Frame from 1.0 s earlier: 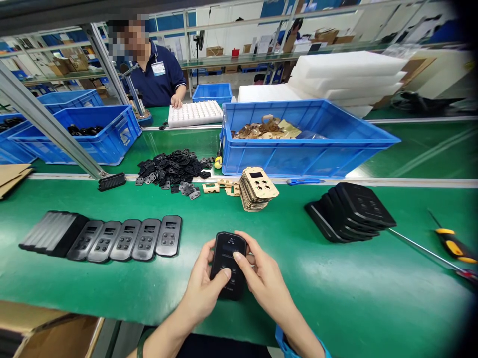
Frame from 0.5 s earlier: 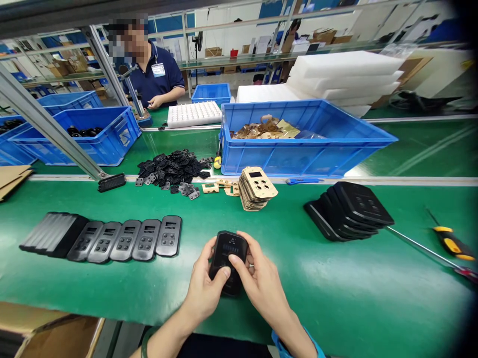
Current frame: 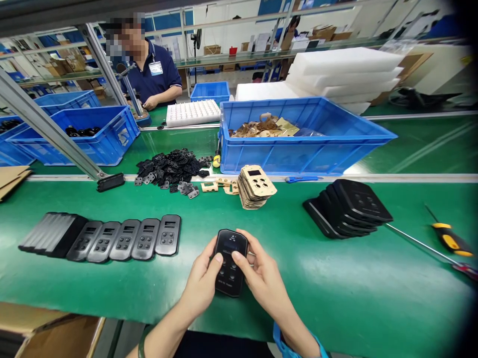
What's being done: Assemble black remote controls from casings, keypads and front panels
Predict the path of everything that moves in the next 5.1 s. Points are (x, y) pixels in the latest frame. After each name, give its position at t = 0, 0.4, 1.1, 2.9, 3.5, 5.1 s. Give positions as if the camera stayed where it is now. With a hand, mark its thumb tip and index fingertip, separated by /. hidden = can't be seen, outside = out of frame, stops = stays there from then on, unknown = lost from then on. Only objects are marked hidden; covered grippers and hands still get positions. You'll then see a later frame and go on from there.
black remote control: (230, 263) (228, 263) (230, 256) (373, 194) stops
black adhesive-backed front panel: (258, 180) (258, 180) (258, 180) (260, 175) (236, 266) (340, 244)
left hand: (224, 254)/(225, 234) (223, 257)/(222, 233) (245, 280)/(228, 235) unknown
right hand: (236, 252)/(235, 233) (232, 257)/(233, 229) (236, 251)/(239, 228) (276, 193)/(260, 184) (239, 266)/(233, 233) (373, 249)/(353, 221)

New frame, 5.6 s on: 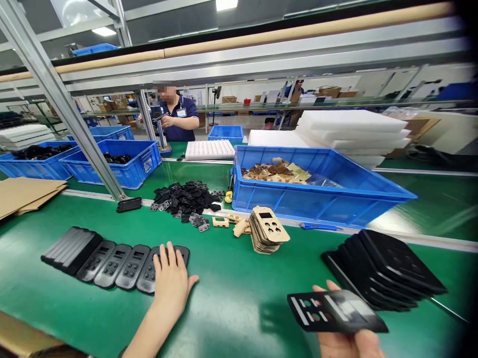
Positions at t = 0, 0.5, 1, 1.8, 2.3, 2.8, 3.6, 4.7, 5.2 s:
black adhesive-backed front panel: (336, 311) (302, 324) (294, 324) (235, 311) (234, 310) (235, 313) (237, 308) (304, 268) (302, 264)
dark gray remote casing: (178, 261) (211, 283) (227, 309) (231, 309) (231, 309) (233, 312) (235, 307) (307, 271) (303, 271)
left hand: (192, 270)/(184, 249) (212, 304)/(203, 257) (225, 303)/(224, 281) (224, 297)/(228, 284) (229, 306)/(230, 284) (229, 303)/(232, 283) (259, 357)/(243, 290) (249, 348)/(252, 324) (240, 321)/(242, 300)
right hand: (350, 316)/(325, 287) (331, 312)/(299, 279) (319, 302)/(285, 272) (246, 295)/(240, 275) (245, 299)/(239, 274) (244, 298)/(239, 276) (248, 296)/(244, 279) (309, 247)/(305, 236) (296, 256)/(277, 240)

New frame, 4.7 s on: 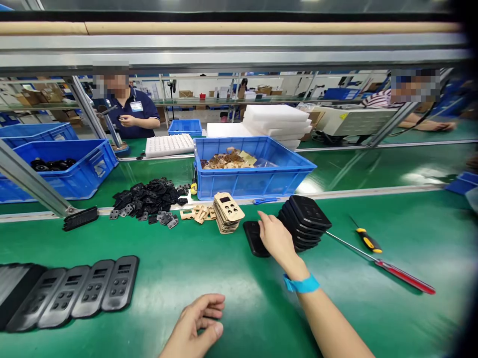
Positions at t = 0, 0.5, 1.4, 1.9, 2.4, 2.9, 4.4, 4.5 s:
black adhesive-backed front panel: (229, 207) (226, 208) (234, 277) (251, 262) (269, 252) (272, 253) (277, 282) (272, 285)
dark gray remote casing: (121, 282) (121, 282) (121, 282) (121, 282) (121, 282) (121, 282) (190, 289) (191, 292)
tan backing paper with window: hidden hidden (201, 286) (201, 214) (201, 214) (201, 214) hidden hidden
tan backing paper with four holes: hidden hidden (223, 280) (243, 271) (260, 258) (245, 269) hidden hidden
left hand: (221, 322)/(223, 299) (211, 302)/(213, 282) (197, 286)/(195, 294) (213, 250)/(216, 225) (219, 260)/(227, 255) (225, 273)/(234, 276) (190, 285)/(187, 260) (193, 286)/(192, 265)
right hand: (258, 220)/(255, 211) (248, 230)/(233, 220) (256, 288)/(237, 251) (270, 256)/(248, 239) (286, 251)/(265, 233) (293, 252)/(268, 232) (306, 263)/(267, 240) (297, 263)/(261, 241)

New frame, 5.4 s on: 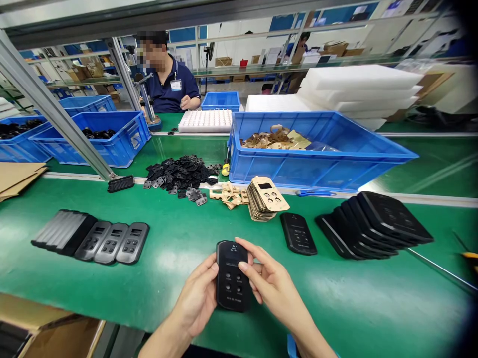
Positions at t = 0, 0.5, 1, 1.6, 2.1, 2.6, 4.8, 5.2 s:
black adhesive-backed front panel: (232, 275) (232, 275) (232, 277) (249, 272) (297, 224) stops
dark gray remote casing: (229, 276) (231, 276) (231, 278) (250, 273) (297, 226) stops
black adhesive-backed front panel: (270, 194) (270, 194) (270, 194) (270, 194) (270, 194) (269, 190) hidden (242, 230)
dark gray remote casing: (132, 243) (132, 243) (132, 243) (132, 243) (132, 243) (132, 243) (178, 232) (205, 226)
left hand: (220, 262)/(227, 249) (228, 270)/(230, 249) (238, 287)/(230, 249) (260, 336)/(230, 249) (248, 321)/(250, 283) unknown
right hand: (240, 259)/(233, 240) (238, 261)/(236, 236) (239, 263)/(235, 244) (264, 255)/(257, 240) (305, 209)/(304, 204) (286, 210)/(270, 201) unknown

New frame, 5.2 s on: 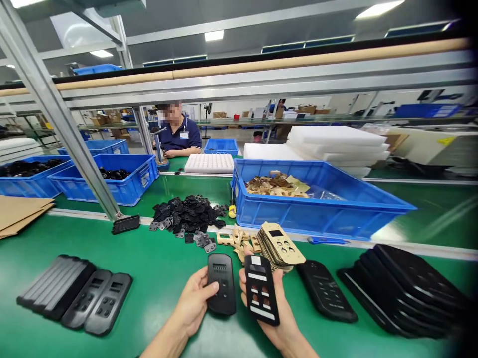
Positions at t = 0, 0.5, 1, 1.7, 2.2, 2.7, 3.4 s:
black adhesive-backed front panel: (261, 289) (237, 291) (229, 295) (229, 298) (227, 293) (230, 287) (272, 294)
dark gray remote casing: (221, 283) (222, 285) (225, 285) (227, 289) (228, 286) (234, 286) (269, 310)
left hand: (223, 283)/(221, 264) (217, 277)/(221, 271) (221, 279)/(225, 271) (225, 286)/(226, 269) (232, 296)/(225, 271) (239, 320)/(213, 269) (243, 321)/(241, 295)
right hand: (275, 266)/(247, 254) (242, 272)/(239, 259) (235, 278)/(232, 264) (235, 278)/(230, 269) (232, 281)/(232, 267) (230, 293)/(240, 257) (283, 327)/(264, 277)

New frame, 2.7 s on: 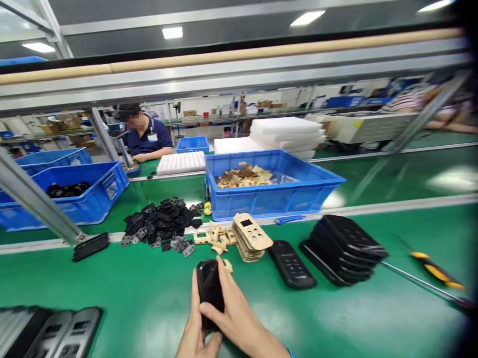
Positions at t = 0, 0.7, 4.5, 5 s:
black adhesive-backed front panel: (211, 290) (250, 286) (210, 285) (208, 295)
dark gray remote casing: (209, 292) (244, 303) (209, 287) (206, 297)
left hand: (220, 325)/(192, 276) (225, 324)/(222, 295) (193, 280)/(195, 262) (200, 301)/(196, 263)
right hand: (210, 298)/(216, 257) (261, 316)/(240, 271) unknown

